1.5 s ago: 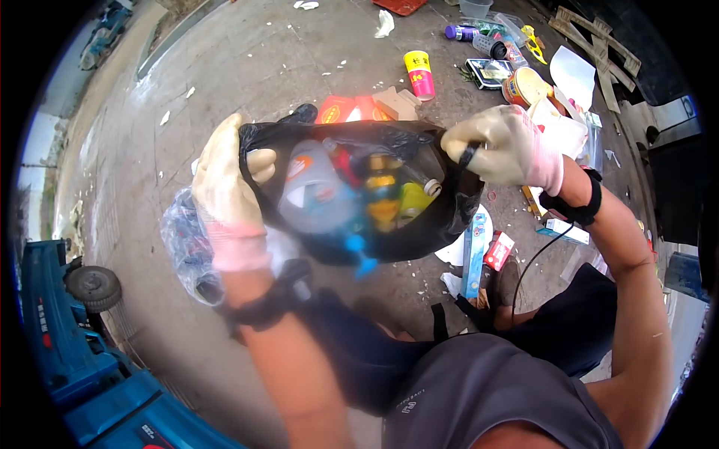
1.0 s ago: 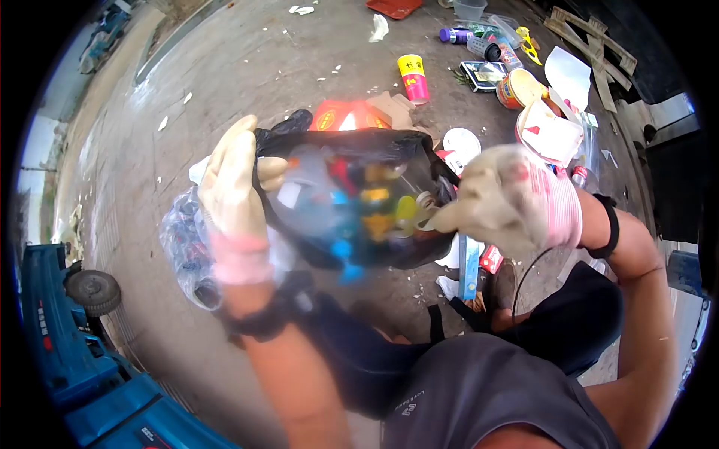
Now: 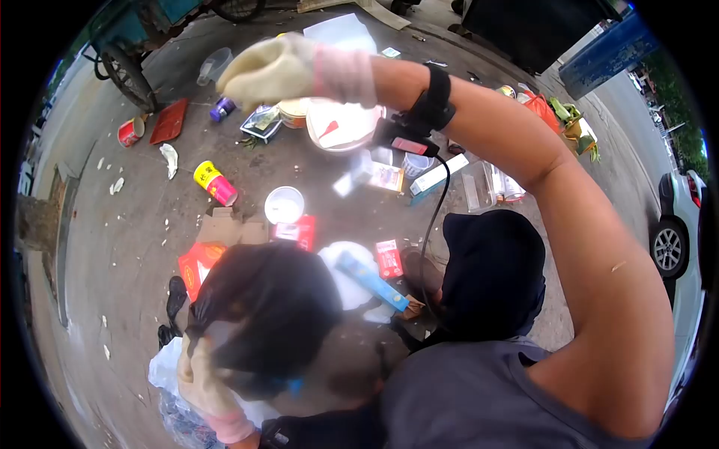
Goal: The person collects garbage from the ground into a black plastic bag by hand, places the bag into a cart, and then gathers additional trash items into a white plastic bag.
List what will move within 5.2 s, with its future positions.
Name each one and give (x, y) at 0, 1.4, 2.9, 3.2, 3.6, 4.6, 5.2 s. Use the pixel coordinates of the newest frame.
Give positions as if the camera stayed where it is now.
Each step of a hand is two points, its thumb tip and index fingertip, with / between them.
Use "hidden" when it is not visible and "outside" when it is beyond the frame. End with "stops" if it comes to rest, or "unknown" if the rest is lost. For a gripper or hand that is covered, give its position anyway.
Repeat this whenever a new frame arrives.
black plastic garbage bag: (270, 314) (278, 279) (225, 358) (217, 356) (213, 364) (211, 366) (208, 371)
clear rectangular plastic container: (477, 189) (473, 207) (220, 367) (252, 345) (268, 358) (252, 320) (255, 308)
left hand: (198, 349)/(204, 335) (205, 323)/(209, 312) (289, 332)/(286, 329) (285, 333)/(276, 319) (283, 330)/(270, 317) (301, 338)/(284, 320) (252, 361)/(241, 345)
right hand: (235, 97)/(230, 97) (478, 194)/(495, 186) (227, 340)/(185, 330) (253, 317)/(215, 322) (251, 320)/(233, 323) (263, 380)/(259, 383) (225, 283)/(257, 276)

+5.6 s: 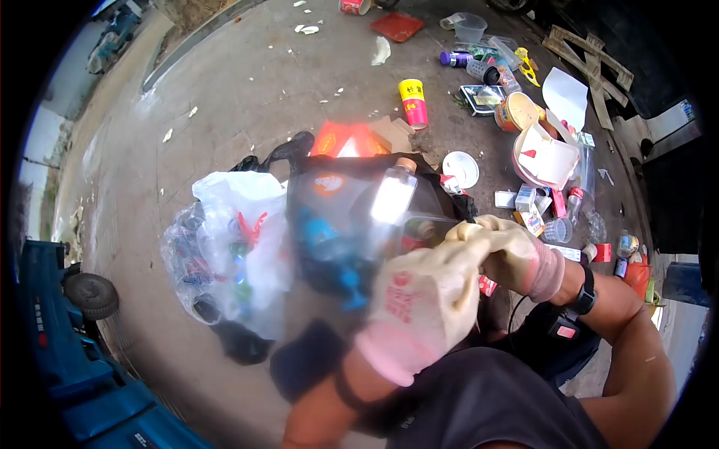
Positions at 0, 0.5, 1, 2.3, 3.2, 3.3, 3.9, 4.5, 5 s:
black plastic garbage bag: (359, 230) (369, 219) (378, 211) outside hidden hidden outside outside outside
left hand: (470, 271)/(485, 245) (329, 166)/(330, 192) (344, 161)/(347, 164) (62, 365)/(83, 386) (132, 53)/(141, 70) (166, 17)/(168, 33) outside outside outside
right hand: (470, 230)/(446, 247) (477, 210)/(447, 218) (418, 186)/(391, 176) unknown

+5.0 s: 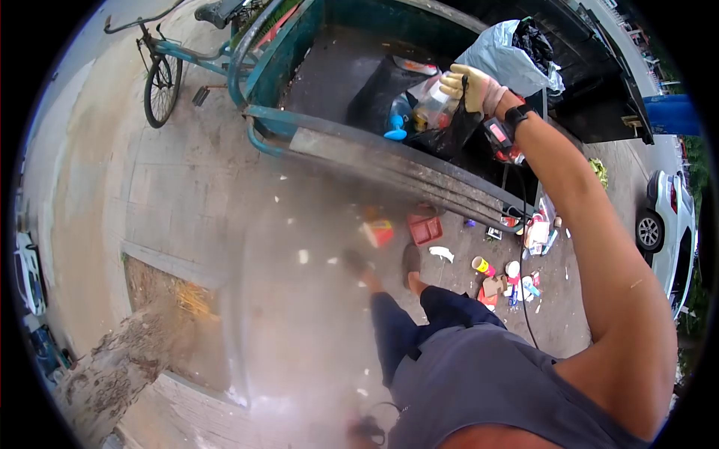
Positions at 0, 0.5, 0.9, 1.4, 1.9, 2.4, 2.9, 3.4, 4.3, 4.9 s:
left hand: (347, 387)/(348, 384) (320, 366)/(318, 366) (326, 364)/(324, 364) (342, 340)/(336, 340) (394, 211)/(384, 210) (484, 221)/(489, 198) (476, 221)/(479, 194) (478, 221)/(480, 194) (483, 220)/(483, 193) (522, 230)/(509, 209)
right hand: (449, 69)/(459, 78) (488, 107)/(480, 104) (502, 182)/(498, 174) (512, 269)/(510, 266) (475, 341)/(475, 341) (492, 355)/(492, 352) (448, 392)/(447, 391) (461, 385)/(458, 384) (520, 353)/(518, 353) (561, 333)/(558, 335)

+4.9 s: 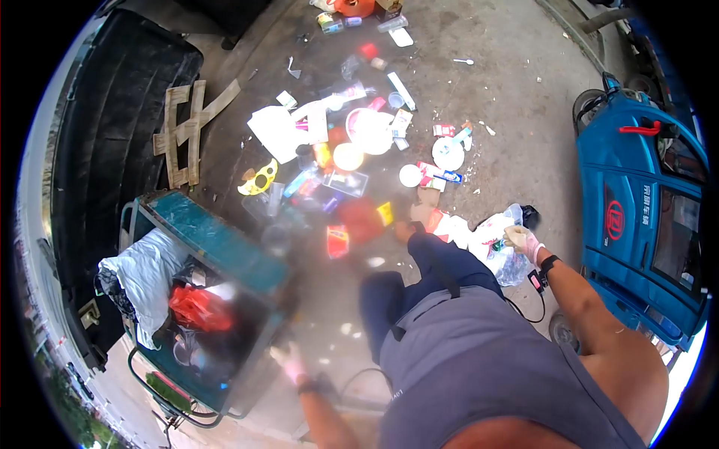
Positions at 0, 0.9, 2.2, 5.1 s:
white plastic bag with red lettering: (492, 241) (492, 241) (492, 241) (505, 266)
left hand: (292, 341)/(272, 347) (296, 344)/(274, 347) (292, 338)/(269, 343) (312, 335)/(286, 339)
right hand: (505, 230)/(503, 237) (487, 337)/(486, 336) (525, 282)/(524, 287) (525, 278)/(524, 285)

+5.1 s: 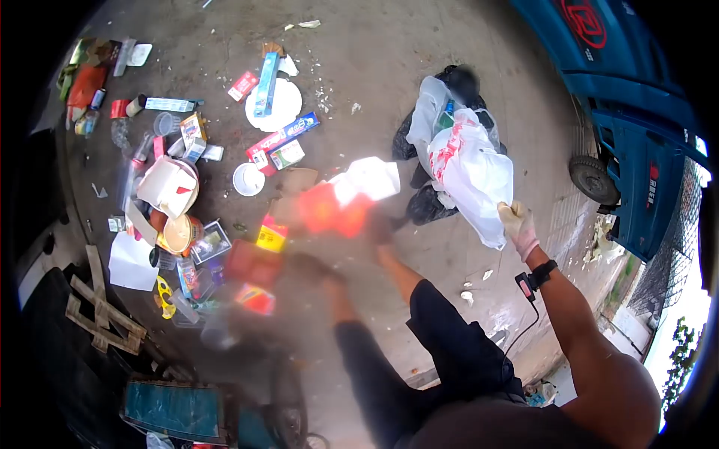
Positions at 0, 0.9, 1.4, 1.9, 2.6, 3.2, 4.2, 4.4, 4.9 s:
white plastic bag with red lettering: (470, 174) (450, 244) (411, 285) (346, 307) (314, 314) (278, 354) (235, 408) (222, 390) (214, 336)
left hand: (272, 448)/outside (261, 425)/(239, 432) (305, 301)/(303, 281) (257, 372)/(262, 357) (263, 417)/(270, 406) (260, 439)/(267, 425) outside outside outside/(231, 423)
right hand: (505, 208)/(510, 222) (536, 262)/(541, 242) (526, 316)/(516, 311) (483, 255)/(461, 250) (412, 229)/(414, 207) (338, 305)/(334, 298) (249, 287)/(254, 279) (273, 129)/(276, 146) outside

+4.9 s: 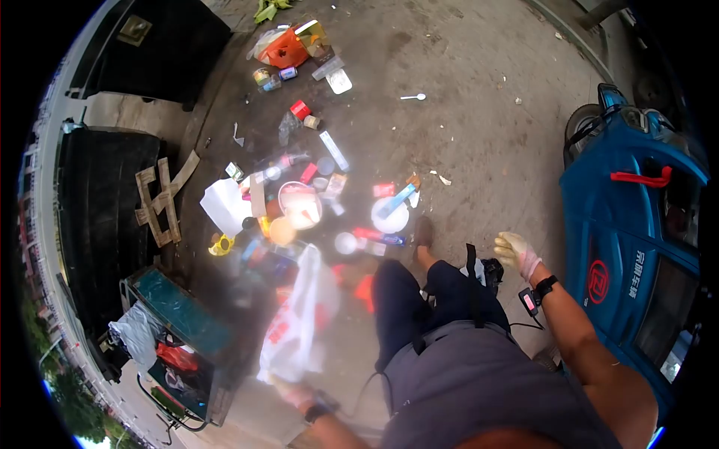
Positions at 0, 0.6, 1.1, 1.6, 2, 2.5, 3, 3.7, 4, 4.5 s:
white plastic bag with red lettering: (294, 320) (317, 271) (285, 214) (289, 141) (304, 140) (334, 206) (333, 205) (326, 205) (329, 209) (333, 212)
clear plastic cup with printed pattern: (326, 166) (326, 166) (326, 166) (326, 166) (326, 166) (326, 166) (326, 166) (320, 176) (334, 195) hidden
left hand: (272, 373)/(277, 362) (282, 313)/(284, 308) (260, 278)/(267, 278) (275, 190)/(284, 199) (300, 174)/(300, 180) (335, 244)/(334, 255) (334, 227)/(332, 233) (316, 224)/(324, 222) (320, 228)/(328, 223) (324, 232)/(334, 229)
right hand: (504, 233)/(498, 234) (497, 126)/(494, 129) (412, 22)/(415, 25) (286, 31)/(280, 35) (321, 111)/(323, 114) (352, 169)/(353, 175) (311, 160)/(308, 156) (314, 174)/(316, 179) (328, 191)/(327, 193) (322, 178)/(316, 184)

